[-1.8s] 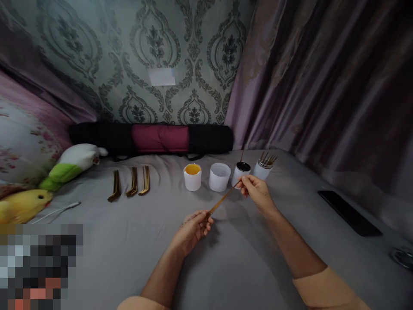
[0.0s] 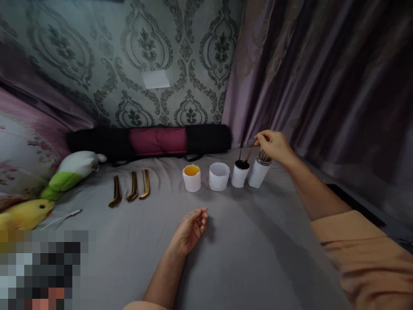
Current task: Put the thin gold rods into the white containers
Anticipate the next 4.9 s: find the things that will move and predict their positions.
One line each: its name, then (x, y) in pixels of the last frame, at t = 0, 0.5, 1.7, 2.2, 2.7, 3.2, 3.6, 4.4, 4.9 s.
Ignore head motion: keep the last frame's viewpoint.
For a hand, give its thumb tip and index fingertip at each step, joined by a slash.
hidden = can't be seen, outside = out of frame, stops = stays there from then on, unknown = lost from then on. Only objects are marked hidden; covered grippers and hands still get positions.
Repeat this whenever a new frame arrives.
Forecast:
thin gold rod: (250, 152) (245, 155) (243, 157) stops
right hand: (259, 136)/(254, 139) (248, 146)/(245, 150) (246, 150)/(243, 155) (243, 151)/(242, 156) (245, 151)/(243, 156) (246, 149)/(244, 153) (249, 141)/(246, 146) (243, 159)/(237, 167) (216, 189)/(213, 198)

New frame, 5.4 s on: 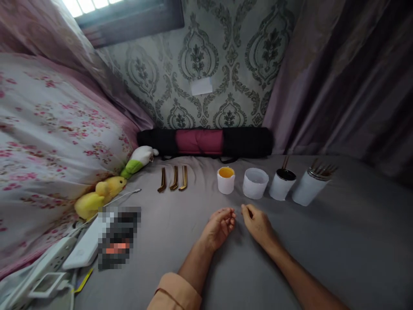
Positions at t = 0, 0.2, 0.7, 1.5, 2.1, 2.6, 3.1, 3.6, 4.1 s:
left hand: (231, 210)/(233, 211) (232, 210)/(233, 211) (216, 196)/(214, 197) (187, 186)/(189, 185) stops

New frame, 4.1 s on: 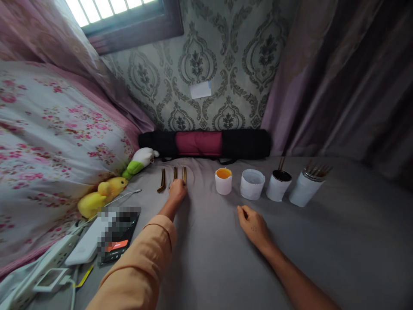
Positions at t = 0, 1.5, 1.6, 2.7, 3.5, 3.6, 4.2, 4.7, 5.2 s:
thin gold rod: hidden (185, 177) (186, 177) (195, 184) (202, 191) (203, 192) (213, 192) (225, 189) (238, 203)
left hand: (184, 186)/(186, 185) (188, 181)/(187, 182) (189, 181)/(187, 182) (201, 192)/(201, 189) (213, 204)/(213, 200) (215, 205)/(215, 202) (222, 210)/(223, 205) (228, 217)/(232, 211) (231, 221)/(237, 216)
right hand: (240, 208)/(240, 218) (240, 208)/(241, 218) (240, 208)/(241, 218) (239, 209)/(241, 218) (239, 208)/(241, 218) (239, 208)/(240, 217) (241, 208)/(237, 212) (241, 207)/(238, 209) (242, 206)/(237, 204)

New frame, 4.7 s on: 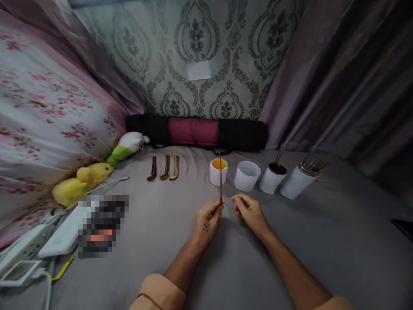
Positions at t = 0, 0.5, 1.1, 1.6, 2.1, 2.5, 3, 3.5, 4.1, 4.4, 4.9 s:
thin gold rod: (221, 180) (234, 194) (239, 193) (240, 193) (240, 194) (241, 195) (242, 195) (241, 196) (244, 197) stops
left hand: (223, 208)/(227, 202) (226, 212)/(232, 207) (224, 213)/(231, 208) (226, 214)/(228, 209) (227, 209)/(230, 211) (225, 209)/(230, 212) (227, 212)/(231, 212) (228, 215)/(231, 212) stops
right hand: (237, 198)/(232, 200) (238, 197)/(232, 195) (238, 199)/(232, 197) (238, 197)/(232, 197) (239, 197)/(233, 197) (239, 197)/(234, 198) (241, 197)/(234, 198) (242, 196)/(236, 197) (255, 189)/(246, 188) (259, 188)/(250, 186) (267, 185)/(258, 183)

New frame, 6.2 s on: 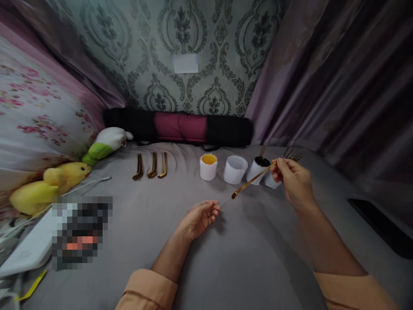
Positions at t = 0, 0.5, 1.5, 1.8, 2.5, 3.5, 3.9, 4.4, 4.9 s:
thin gold rod: (252, 180) (276, 164) (278, 149) (273, 152) (267, 155) (264, 155) stops
right hand: (281, 160)/(274, 163) (313, 142)/(305, 145) (295, 134)/(288, 136) (284, 140)/(279, 143) (273, 147)/(268, 153) (270, 147)/(265, 151) (271, 147)/(266, 151) (275, 147)/(270, 150) (272, 150)/(266, 155)

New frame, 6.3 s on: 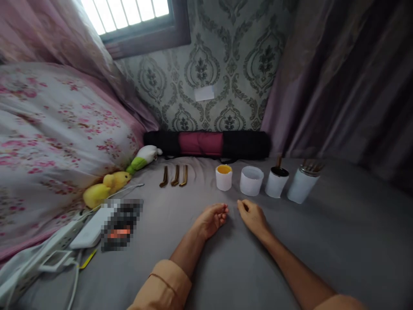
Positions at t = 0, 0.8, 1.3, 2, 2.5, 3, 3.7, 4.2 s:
left hand: (225, 206)/(227, 206) (195, 185)/(195, 186) (186, 182)/(185, 178) (183, 183)/(184, 178) (184, 183)/(185, 181) stops

